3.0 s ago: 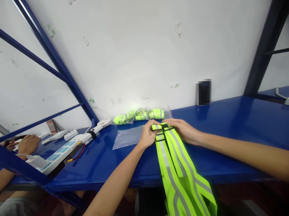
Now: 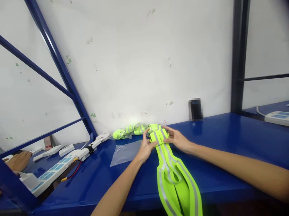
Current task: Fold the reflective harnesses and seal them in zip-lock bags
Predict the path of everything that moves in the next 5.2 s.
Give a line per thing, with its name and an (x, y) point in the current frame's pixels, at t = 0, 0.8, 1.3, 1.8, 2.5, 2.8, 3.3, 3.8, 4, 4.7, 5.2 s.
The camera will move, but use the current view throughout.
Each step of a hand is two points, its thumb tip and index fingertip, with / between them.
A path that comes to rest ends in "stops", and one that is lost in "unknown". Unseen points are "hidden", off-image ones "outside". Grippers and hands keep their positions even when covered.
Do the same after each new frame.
neon yellow reflective harness: (167, 159) (161, 163) (164, 162) (166, 157) (165, 156) (163, 154) (164, 161) (165, 155) (167, 149) (166, 150) (166, 153)
left hand: (158, 142)/(153, 131) (153, 143)/(155, 140) (151, 137)/(147, 127) (156, 138)/(148, 130) (156, 139)/(149, 131) (153, 138)/(146, 131) (161, 147)/(156, 136) unknown
right hand: (164, 141)/(161, 127) (163, 140)/(157, 134) (163, 144)/(160, 130) (162, 140)/(159, 125) (162, 139)/(169, 142) (162, 142)/(159, 134) (163, 151)/(157, 138) (164, 144)/(160, 134) (166, 137)/(164, 129) (166, 139)/(163, 129) (165, 143)/(162, 132)

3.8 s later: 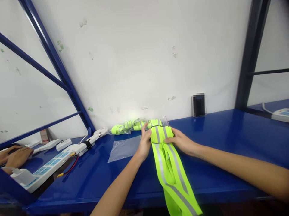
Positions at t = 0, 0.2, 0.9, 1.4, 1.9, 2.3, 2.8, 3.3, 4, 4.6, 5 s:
neon yellow reflective harness: (166, 153) (168, 147) (167, 148) (167, 151) (170, 151) (162, 143) (161, 137) (161, 137) (158, 139) (160, 140) (166, 137)
right hand: (165, 141)/(161, 131) (168, 134)/(166, 125) (168, 136)/(165, 125) (166, 141)/(163, 128) (169, 138)/(164, 132) (170, 137)/(162, 123) (166, 139)/(161, 129) (167, 141)/(163, 125) (167, 147)/(159, 130) (165, 144)/(157, 132) (168, 136)/(164, 130)

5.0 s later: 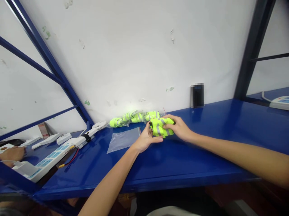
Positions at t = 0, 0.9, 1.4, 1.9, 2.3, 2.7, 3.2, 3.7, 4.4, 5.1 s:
neon yellow reflective harness: (162, 127) (158, 132) (160, 134) (161, 138) (164, 137) (168, 130) (167, 129) (166, 132) stops
clear zip-lock bag: (123, 140) (123, 140) (123, 140) (123, 140) (123, 140) (122, 141) (131, 139) (140, 137) (142, 136) (144, 137)
left hand: (162, 139)/(157, 121) (155, 127)/(154, 126) (157, 128)/(153, 131) (158, 133)/(157, 134) (156, 133)/(156, 126) (146, 144)/(145, 128) (155, 137)/(153, 122) (171, 143)/(168, 123) (168, 143)/(161, 120) (173, 141)/(162, 120)
right hand: (164, 126)/(160, 121) (161, 136)/(152, 123) (158, 134)/(155, 126) (160, 135)/(157, 132) (159, 133)/(158, 132) (163, 124)/(165, 126) (162, 122)/(164, 125) (162, 123)/(162, 126) (162, 121)/(163, 124) (162, 120)/(163, 124)

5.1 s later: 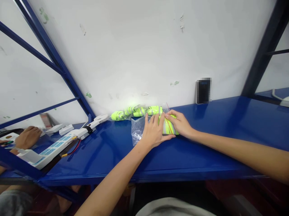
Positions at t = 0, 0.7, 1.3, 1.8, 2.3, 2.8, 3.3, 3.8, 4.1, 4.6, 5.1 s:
neon yellow reflective harness: (168, 126) (162, 124) (145, 127) (146, 134) (148, 137) (153, 142) (158, 146) (163, 146) (162, 145) (164, 144) (165, 145)
clear zip-lock bag: (147, 130) (145, 127) (148, 127) (151, 133) (152, 135) (153, 143) (157, 144) (162, 144) (162, 143) (164, 142) (165, 144)
left hand: (176, 136)/(165, 114) (169, 135)/(161, 114) (164, 130)/(169, 124) (156, 117)/(155, 101) (156, 125)/(151, 130) (157, 125)/(153, 131) (157, 132)/(152, 135) (154, 126)/(153, 129) (153, 129)/(151, 130) (152, 125)/(152, 122) (152, 129)/(153, 127)
right hand: (166, 115)/(166, 118) (165, 124)/(163, 119) (169, 133)/(166, 132) (162, 129)/(156, 131) (162, 126)/(167, 127) (161, 132)/(163, 129) (163, 128)/(169, 129) (164, 128)/(171, 128) (169, 126)/(172, 129) (156, 128)/(154, 124) (155, 126)/(157, 127)

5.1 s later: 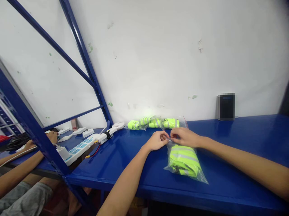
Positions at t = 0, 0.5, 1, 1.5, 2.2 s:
left hand: (169, 140)/(170, 139) (169, 140)/(169, 138) (169, 135)/(168, 140) stops
right hand: (172, 138)/(174, 139) (171, 138)/(169, 134) (173, 134)/(174, 139) (172, 135)/(173, 139) (171, 135)/(172, 138)

